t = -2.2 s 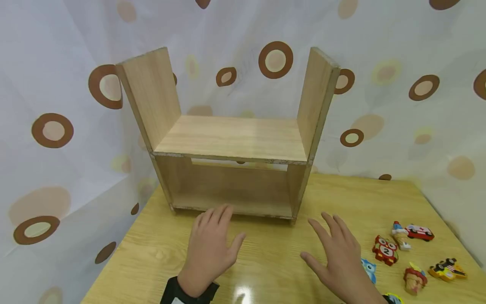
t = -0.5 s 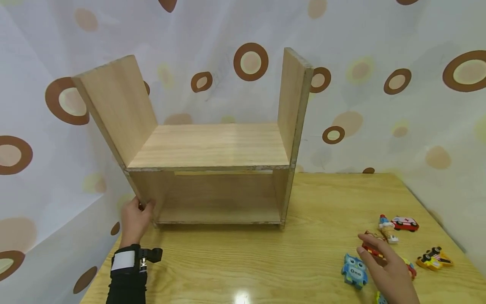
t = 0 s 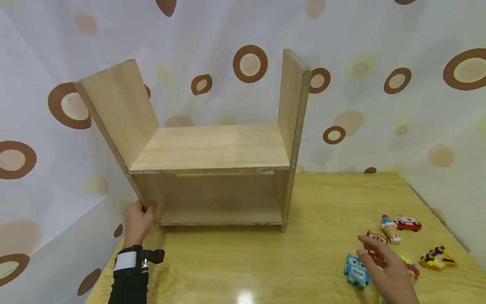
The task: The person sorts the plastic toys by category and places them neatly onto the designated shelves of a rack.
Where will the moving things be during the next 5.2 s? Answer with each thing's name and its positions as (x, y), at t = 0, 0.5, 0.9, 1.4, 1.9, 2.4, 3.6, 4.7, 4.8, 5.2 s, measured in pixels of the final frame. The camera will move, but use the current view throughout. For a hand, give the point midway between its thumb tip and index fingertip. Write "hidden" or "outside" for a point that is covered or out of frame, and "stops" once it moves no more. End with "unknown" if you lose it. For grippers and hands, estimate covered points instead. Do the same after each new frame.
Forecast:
wooden shelf rack: (210, 165) (221, 168) (247, 172) (281, 178) (287, 181) stops
blue owl toy: (357, 272) (357, 272) (357, 272) (357, 272) (357, 272) (357, 272) (357, 272) (304, 242) (301, 238) (269, 221)
left hand: (163, 202) (172, 207) (191, 209) (212, 209) (216, 212) (217, 213) stops
right hand: (358, 237) (366, 241) (377, 246) (393, 252) (394, 256) (365, 252) (356, 263) (306, 233) (303, 228) (274, 212)

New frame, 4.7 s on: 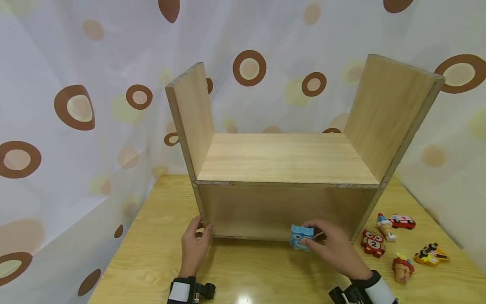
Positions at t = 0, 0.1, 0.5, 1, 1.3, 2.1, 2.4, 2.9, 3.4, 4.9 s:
blue owl toy: (301, 237) (299, 233) (268, 217) (242, 214) (237, 214) (222, 220) stops
right hand: (303, 229) (301, 225) (272, 210) (248, 208) (242, 205) (228, 212) (229, 213) (254, 218) (382, 213) (369, 239)

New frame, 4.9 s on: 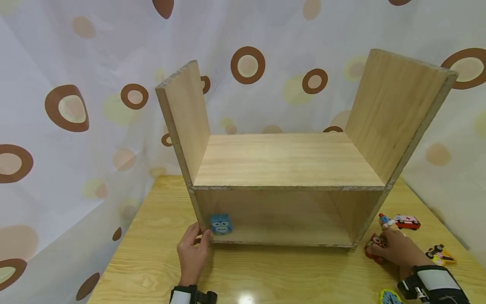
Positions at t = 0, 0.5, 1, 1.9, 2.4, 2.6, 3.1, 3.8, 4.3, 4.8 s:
red owl toy: (376, 247) (378, 244) (399, 234) (319, 219) (286, 214) (272, 215) (254, 218) (244, 221) stops
right hand: (372, 240) (373, 233) (394, 224) (319, 210) (287, 206) (275, 207) (256, 211) (246, 214) (246, 216) (258, 213)

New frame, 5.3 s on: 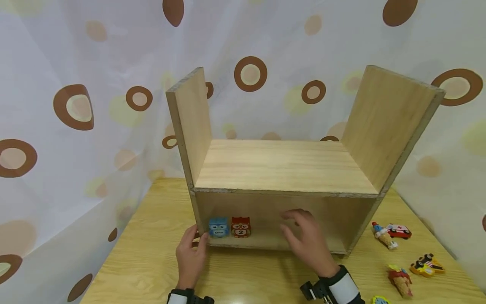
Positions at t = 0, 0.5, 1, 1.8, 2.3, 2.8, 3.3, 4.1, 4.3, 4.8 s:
yellow and blue tree toy: (380, 301) (380, 301) (380, 301) (380, 301) (380, 301) outside (387, 303) (359, 284) (344, 271) (322, 246)
right hand: (285, 217) (331, 226) (408, 232) (382, 279) (373, 296) (376, 298) (378, 293) (351, 271) (337, 260) (320, 237)

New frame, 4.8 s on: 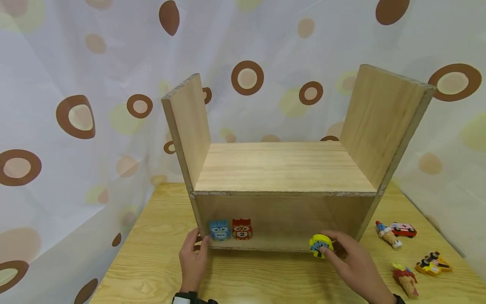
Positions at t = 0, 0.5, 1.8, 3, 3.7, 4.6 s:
yellow and blue tree toy: (321, 246) (308, 237) (273, 228) (265, 231) stops
right hand: (321, 237) (309, 233) (276, 222) (269, 225) (302, 233) (411, 223)

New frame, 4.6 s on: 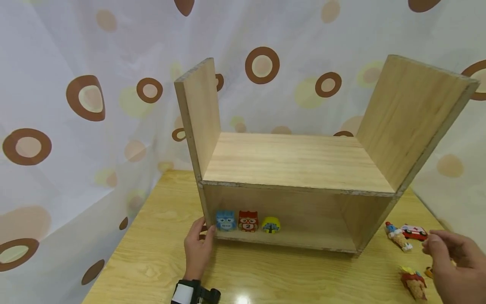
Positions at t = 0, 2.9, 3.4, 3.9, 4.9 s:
red and white toy ambulance: (415, 233) hidden hidden (425, 232) (435, 214)

